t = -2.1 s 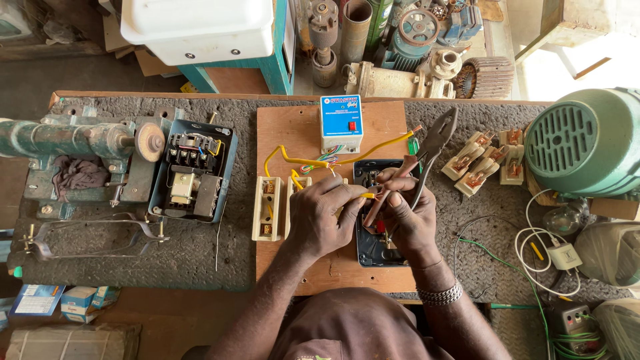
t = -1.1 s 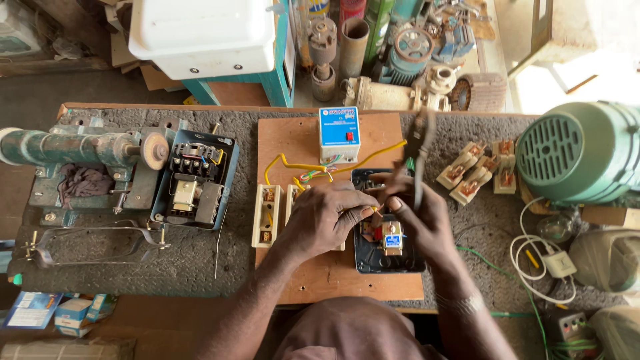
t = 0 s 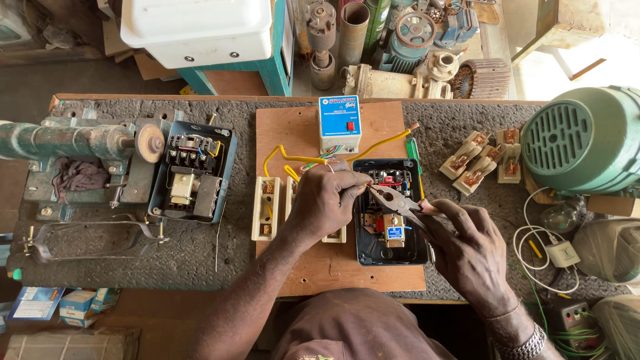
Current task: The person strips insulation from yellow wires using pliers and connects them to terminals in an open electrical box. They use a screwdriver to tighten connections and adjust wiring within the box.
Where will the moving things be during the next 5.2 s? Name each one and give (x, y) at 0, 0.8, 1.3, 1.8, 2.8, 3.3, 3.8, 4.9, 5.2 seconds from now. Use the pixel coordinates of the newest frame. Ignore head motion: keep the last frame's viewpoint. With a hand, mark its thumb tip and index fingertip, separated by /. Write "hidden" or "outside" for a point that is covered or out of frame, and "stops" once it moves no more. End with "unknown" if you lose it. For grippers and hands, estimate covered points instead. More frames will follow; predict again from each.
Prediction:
combination pliers: (406, 207) (403, 198) (401, 212) (401, 192) (406, 191) (399, 192) (400, 196) (396, 203) (402, 194)
yellow wire: (362, 185) (358, 177) (359, 176) (355, 171) stops
left hand: (362, 185)/(367, 180) (356, 175)/(362, 171) (356, 176)/(363, 171) (352, 170)/(359, 165) (348, 166)/(352, 166) (349, 168)/(356, 164) (343, 166)/(349, 162) (346, 167)/(349, 162) (350, 169)/(353, 166)
right hand: (424, 235)/(420, 210) (414, 225)/(417, 196) (410, 237)/(410, 235) (415, 222)/(419, 192) (415, 227)/(416, 201) (411, 223)/(416, 201) (407, 238)/(404, 209) (406, 249)/(395, 224) (416, 225)/(418, 195)

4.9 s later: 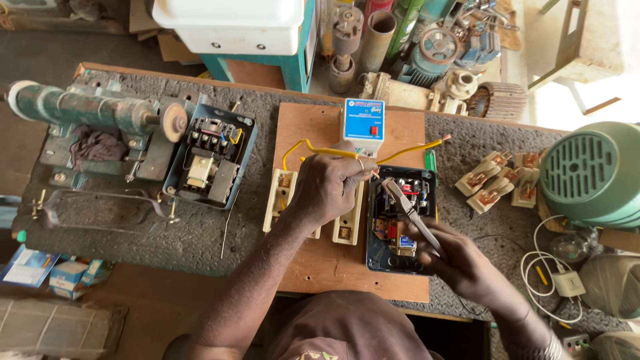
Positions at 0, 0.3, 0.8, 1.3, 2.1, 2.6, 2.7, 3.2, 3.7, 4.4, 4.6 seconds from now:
combination pliers: (411, 212) (419, 204) (415, 203) (406, 223) (412, 204) (413, 207) (415, 208) (411, 205) (426, 209) (414, 217) (409, 224)
yellow wire: (369, 172) (372, 175) (372, 176) (371, 184) (369, 177) (366, 174) (369, 177) (372, 178) (370, 181) (365, 204) (364, 203)
left hand: (368, 170)/(372, 166) (372, 172)/(375, 170) (371, 173)/(374, 172) (366, 181)/(374, 176) (367, 176)/(370, 174) (364, 173)/(365, 170) (368, 175)/(369, 171) (369, 177)/(374, 172) (368, 180)/(370, 176) (363, 206)/(360, 205) (361, 206)/(360, 204)
right hand: (417, 259)/(407, 233) (429, 237)/(435, 207) (426, 233)/(432, 207) (423, 251)/(409, 254) (423, 233)/(429, 211) (414, 248)/(416, 226) (421, 240)/(425, 214) (423, 236)/(425, 221) (422, 254)/(414, 243) (444, 243)/(433, 219) (429, 261)/(415, 242)

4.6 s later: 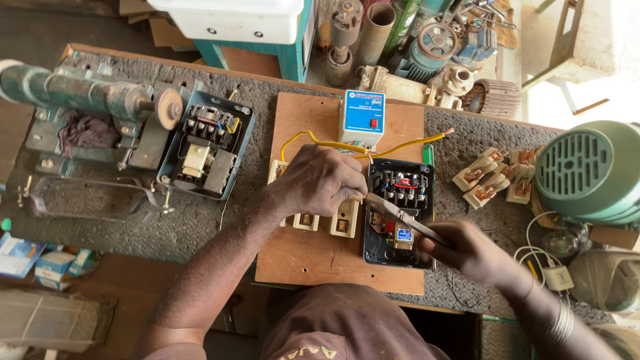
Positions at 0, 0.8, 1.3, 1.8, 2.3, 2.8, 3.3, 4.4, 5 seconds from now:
combination pliers: (405, 217) (402, 215) (404, 215) (398, 217) (397, 219) (395, 218) (400, 215) (397, 231) (402, 210)
yellow wire: (361, 196) (357, 196) (352, 197) (354, 199) (350, 194) (351, 194) (348, 191) (356, 196) (352, 190)
left hand: (359, 198)/(357, 197) (355, 199)/(352, 198) (349, 198)/(350, 197) (351, 199)/(351, 199) (350, 196)/(348, 192) (353, 198)/(350, 196) (349, 195)/(346, 191) (352, 195)/(356, 194) (353, 191)/(354, 183)
right hand: (424, 255)/(411, 236) (422, 237)/(421, 220) (418, 247)/(417, 219) (419, 242)/(416, 216) (407, 254)/(402, 222) (411, 246)/(412, 227) (410, 249)/(401, 223) (419, 271)/(403, 265) (418, 236)/(417, 209)

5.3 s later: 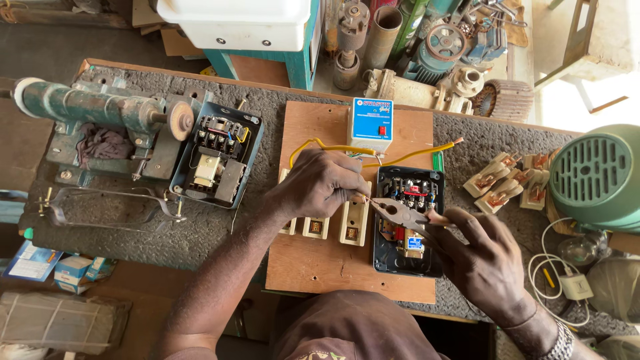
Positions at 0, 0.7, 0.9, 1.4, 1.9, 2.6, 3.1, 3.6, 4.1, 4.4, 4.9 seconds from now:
combination pliers: (412, 218) (444, 230) (458, 231) (471, 170) (458, 157) (460, 163) (463, 154) (460, 158) (465, 168) (474, 188) (453, 194)
yellow wire: (362, 196) (404, 218) stops
yellow wire: (419, 152) (419, 152) (424, 148) (417, 200) (409, 189) (395, 177) (401, 178) (399, 175) (399, 169) (396, 159) (402, 165)
left hand: (362, 197)/(364, 195) (376, 163)/(391, 137) (422, 155)/(426, 131) (408, 204)/(418, 200) (398, 186)/(412, 182) (390, 175)/(396, 174) (395, 178)/(406, 170) (396, 174)/(400, 170) (395, 166)/(398, 164) (399, 162)/(407, 159) (402, 169)/(407, 165)
right hand: (428, 248)/(429, 224) (453, 272)/(441, 273) (457, 271)/(441, 265) (430, 207)/(428, 195) (418, 191)/(412, 181) (417, 188)/(409, 179) (415, 182)/(410, 176) (414, 180)/(409, 175) (410, 179)/(407, 175) (456, 214)/(459, 187) (472, 216)/(474, 193)

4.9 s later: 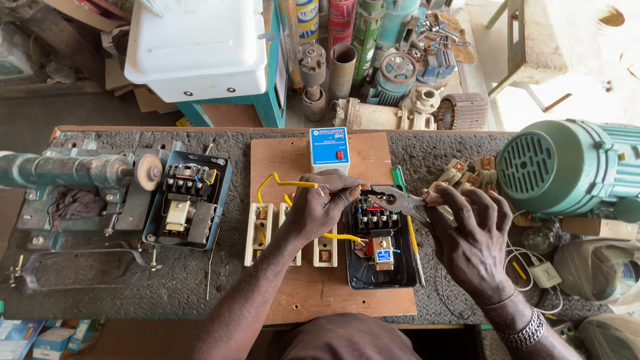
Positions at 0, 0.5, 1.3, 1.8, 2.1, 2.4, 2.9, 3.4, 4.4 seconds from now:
combination pliers: (411, 205) (409, 198) (402, 201) (394, 207) (388, 221) (396, 201) (390, 202) (395, 207) (388, 222)
yellow wire: (358, 186) (360, 182) (354, 181) (352, 184) (348, 182) (347, 180) stops
left hand: (360, 189)/(365, 185) (360, 183)/(361, 182) (354, 181)/(355, 180) (352, 181)/(354, 180) (346, 179)/(347, 179) (348, 179)/(347, 177) (347, 180)/(345, 181) (334, 179)/(341, 178) (336, 180)/(342, 178)
right hand: (431, 224)/(428, 202) (437, 215)/(427, 198) (412, 231)/(416, 201) (402, 238)/(412, 226) (405, 263)/(386, 250) (405, 233)/(410, 201) (404, 236)/(410, 209) (399, 246)/(401, 220) (408, 259)/(385, 260)

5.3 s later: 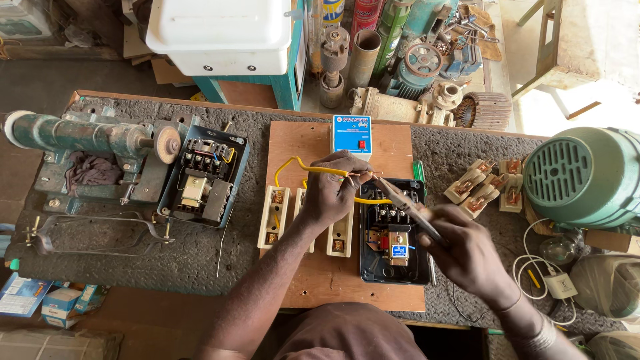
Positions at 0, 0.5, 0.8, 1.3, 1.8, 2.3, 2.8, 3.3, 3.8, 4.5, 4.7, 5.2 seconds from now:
combination pliers: (410, 206) (424, 201) (416, 199) (408, 220) (424, 201) (418, 204) (396, 221) (436, 207) (421, 214) (426, 213) (426, 215) (431, 214)
yellow wire: (369, 173) (369, 170) (372, 173) (377, 177) (377, 172) (378, 175) (376, 174) (379, 191) (377, 192) (383, 196) (384, 195) (389, 194)
left hand: (368, 171)/(369, 172) (368, 170)/(368, 172) (373, 172)/(372, 173) (376, 174)/(375, 175) (377, 172)/(377, 176) (378, 175)/(377, 176) (376, 173)/(376, 175) (377, 185)/(381, 190) (373, 190)/(378, 191) (381, 195)/(383, 194) (383, 197)/(383, 195) (386, 197)/(386, 195)
right hand: (418, 242)/(418, 224) (429, 239)/(437, 210) (429, 231)/(433, 201) (425, 253)/(409, 262) (434, 238)/(439, 210) (428, 235)/(435, 216) (411, 248)/(394, 273) (457, 231)/(454, 206) (439, 251)/(431, 225) (446, 238)/(445, 214) (447, 242)/(446, 218) (446, 253)/(448, 221)

